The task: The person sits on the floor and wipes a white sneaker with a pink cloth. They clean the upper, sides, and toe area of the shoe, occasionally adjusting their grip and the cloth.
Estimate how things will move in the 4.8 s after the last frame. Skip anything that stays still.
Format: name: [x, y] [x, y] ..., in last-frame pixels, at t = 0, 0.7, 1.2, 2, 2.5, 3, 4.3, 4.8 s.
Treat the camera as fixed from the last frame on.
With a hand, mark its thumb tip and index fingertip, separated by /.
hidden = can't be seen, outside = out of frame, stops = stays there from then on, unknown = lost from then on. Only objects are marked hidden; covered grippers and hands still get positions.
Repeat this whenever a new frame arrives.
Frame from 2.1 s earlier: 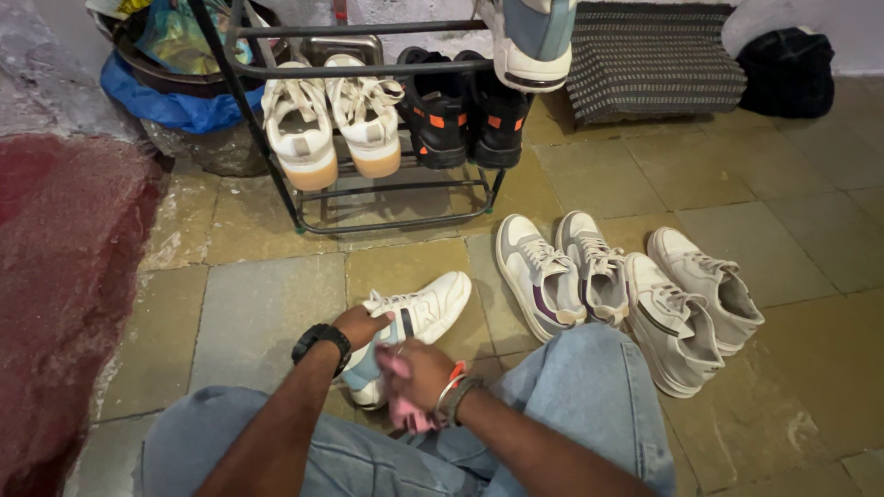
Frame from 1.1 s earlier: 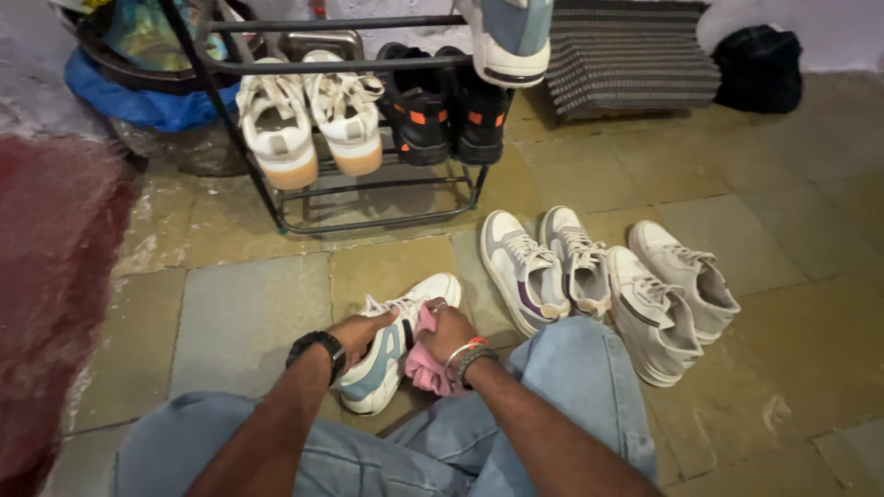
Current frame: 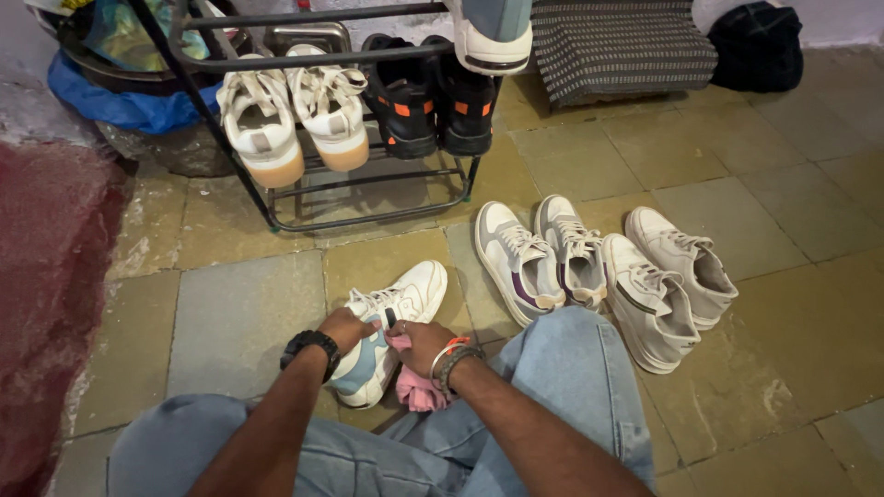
pink cloth: [416, 381] [416, 361] [398, 382] [396, 399] [406, 380] [412, 362] [420, 347] [403, 386]
left hand: [377, 324]/[359, 330] [377, 333]/[360, 327] [371, 342]/[355, 324] [371, 334]/[355, 318] [372, 332]/[354, 323] stops
right hand: [403, 351]/[391, 335] [408, 329]/[397, 313] [380, 355]/[376, 340] [376, 374]/[367, 354] [387, 351]/[374, 342] [407, 329]/[402, 310] [415, 313]/[408, 296] [388, 358]/[378, 340]

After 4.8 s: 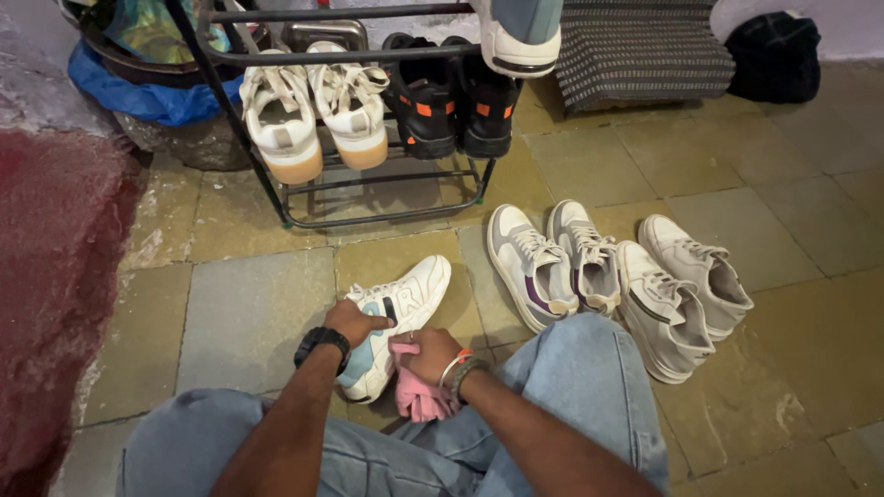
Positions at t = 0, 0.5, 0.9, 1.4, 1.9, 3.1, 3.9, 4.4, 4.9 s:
pink cloth: [416, 387] [423, 360] [425, 378] [428, 353] [416, 385] [415, 380] [418, 373] [436, 349] [444, 355]
right hand: [402, 358]/[393, 339] [419, 332]/[419, 320] [412, 346]/[404, 332] [427, 319]/[423, 302] [401, 356]/[393, 340] [394, 356]/[384, 346] [389, 366]/[381, 359] [378, 380]/[368, 370] [387, 368]/[385, 362]

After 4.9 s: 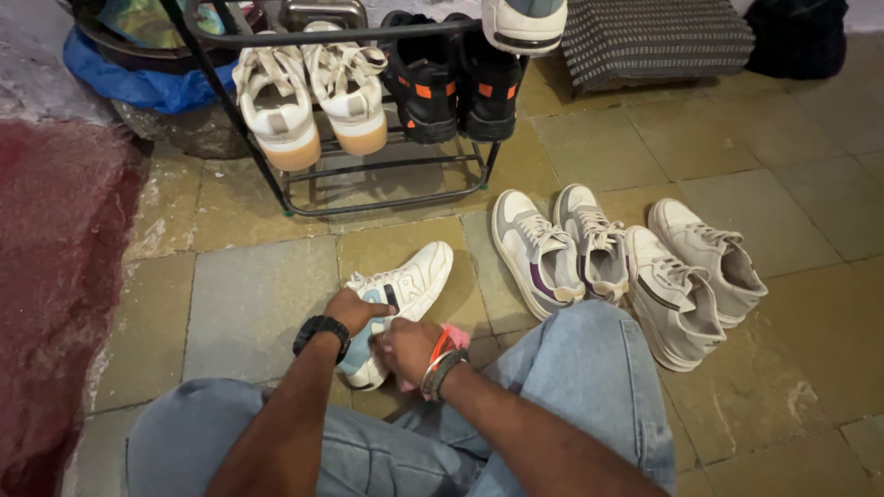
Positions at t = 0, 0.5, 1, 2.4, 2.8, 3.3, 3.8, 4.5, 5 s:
pink cloth: [445, 342] [432, 351] [431, 345] [420, 324] [405, 363] [434, 298] [411, 321] [422, 341] [415, 354]
left hand: [391, 312]/[373, 307] [390, 313]/[371, 311] [391, 311]/[375, 305] [375, 271]/[365, 295] [375, 271]/[367, 294] [388, 278]/[389, 293] [379, 271]/[386, 293] [378, 273]/[369, 296] [380, 276]/[365, 300]
right hand: [388, 356]/[386, 350] [391, 347]/[397, 341] [371, 368]/[361, 357] [415, 296]/[416, 275] [387, 339]/[382, 313] [444, 272]/[454, 250] [406, 316]/[406, 296] [388, 373]/[365, 358] [400, 339]/[383, 335]

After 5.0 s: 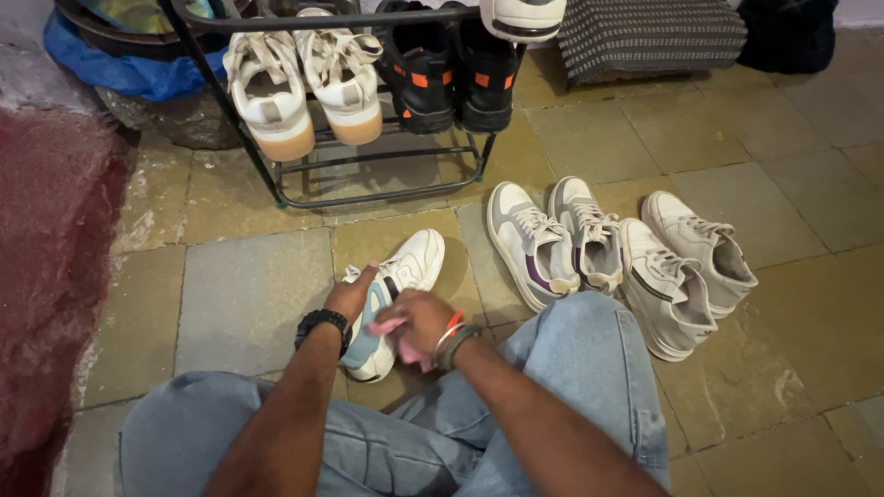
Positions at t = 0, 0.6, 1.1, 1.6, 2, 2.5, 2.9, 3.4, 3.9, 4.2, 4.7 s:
pink cloth: [410, 342] [441, 281] [425, 309] [409, 326] [409, 323] [450, 307] [442, 311] [438, 324] [443, 324] [471, 303] [461, 298]
left hand: [374, 264]/[359, 289] [379, 267]/[366, 294] [376, 265]/[362, 291] [373, 263]/[357, 287] [386, 296]/[375, 287] [391, 298]/[386, 293] [403, 304]/[386, 301] [403, 306]/[375, 308] [404, 308]/[374, 309] [399, 307]/[370, 310] [390, 302]/[369, 306]
right hand: [395, 327]/[378, 323] [438, 269]/[432, 249] [427, 285]/[422, 264] [403, 307]/[397, 285] [406, 298]/[396, 284] [451, 274]/[442, 258] [442, 278]/[428, 268] [427, 286]/[425, 277] [424, 298]/[414, 299] [424, 309]/[408, 306] [410, 321]/[399, 320]

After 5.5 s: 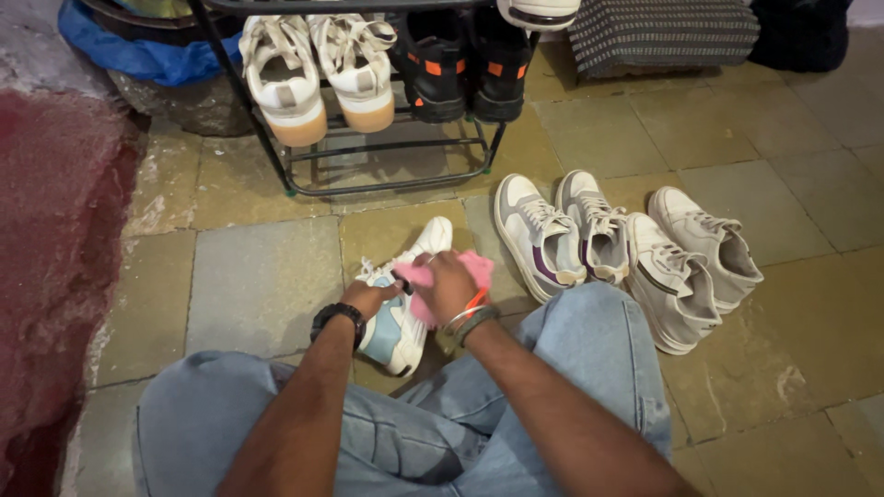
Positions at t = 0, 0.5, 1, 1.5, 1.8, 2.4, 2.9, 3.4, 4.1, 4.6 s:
white and light blue sneaker: [403, 295] [403, 290] [407, 293] [410, 297] [406, 313] [407, 310] [414, 295] [417, 294] [408, 269] [397, 259]
pink cloth: [442, 283] [435, 302] [428, 282] [437, 279] [441, 261] [453, 258] [450, 256] [421, 273] [425, 287] [414, 282]
left hand: [396, 288]/[384, 297] [393, 277]/[373, 293] [396, 277]/[401, 285] [395, 268]/[390, 278] [405, 265]/[412, 276] [392, 253]/[404, 279] [403, 267]/[403, 275] [395, 247]/[409, 264] [407, 256]/[413, 271] [356, 224]/[383, 231]
right hand: [415, 285]/[417, 264] [423, 322]/[393, 305] [414, 297]/[412, 279] [437, 287]/[435, 259] [499, 227]/[478, 215] [476, 235]/[459, 232] [445, 256]/[446, 242] [431, 295]/[424, 267] [429, 305]/[412, 275] [434, 299]/[406, 274]

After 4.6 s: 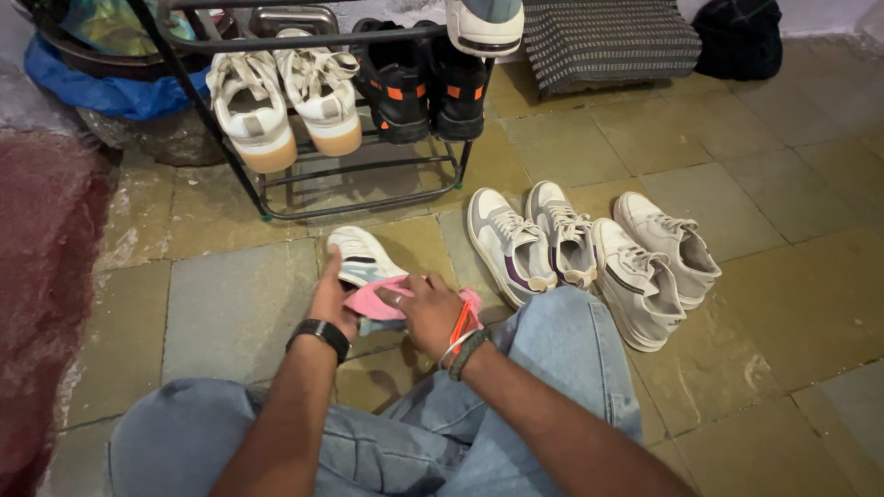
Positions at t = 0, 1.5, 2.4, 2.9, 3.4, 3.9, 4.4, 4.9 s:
white and light blue sneaker: [373, 279] [376, 287] [348, 284] [353, 284] [365, 289] stops
pink cloth: [389, 300] [382, 279] [372, 324] [408, 309] [410, 306] [407, 310] [418, 327] [402, 325]
left hand: [332, 247]/[360, 253] [347, 234]/[362, 237] [354, 264]/[334, 251] [358, 267]/[339, 261] [363, 258]/[353, 270] [359, 256]/[355, 262] [352, 252]/[348, 267] [352, 251]/[349, 272]
right hand: [409, 315]/[381, 292] [402, 308]/[380, 267] [402, 336]/[365, 320] [411, 308]/[403, 283] [413, 305]/[397, 268] [410, 299]/[394, 263] [413, 310]/[395, 284] [401, 313]/[385, 279]

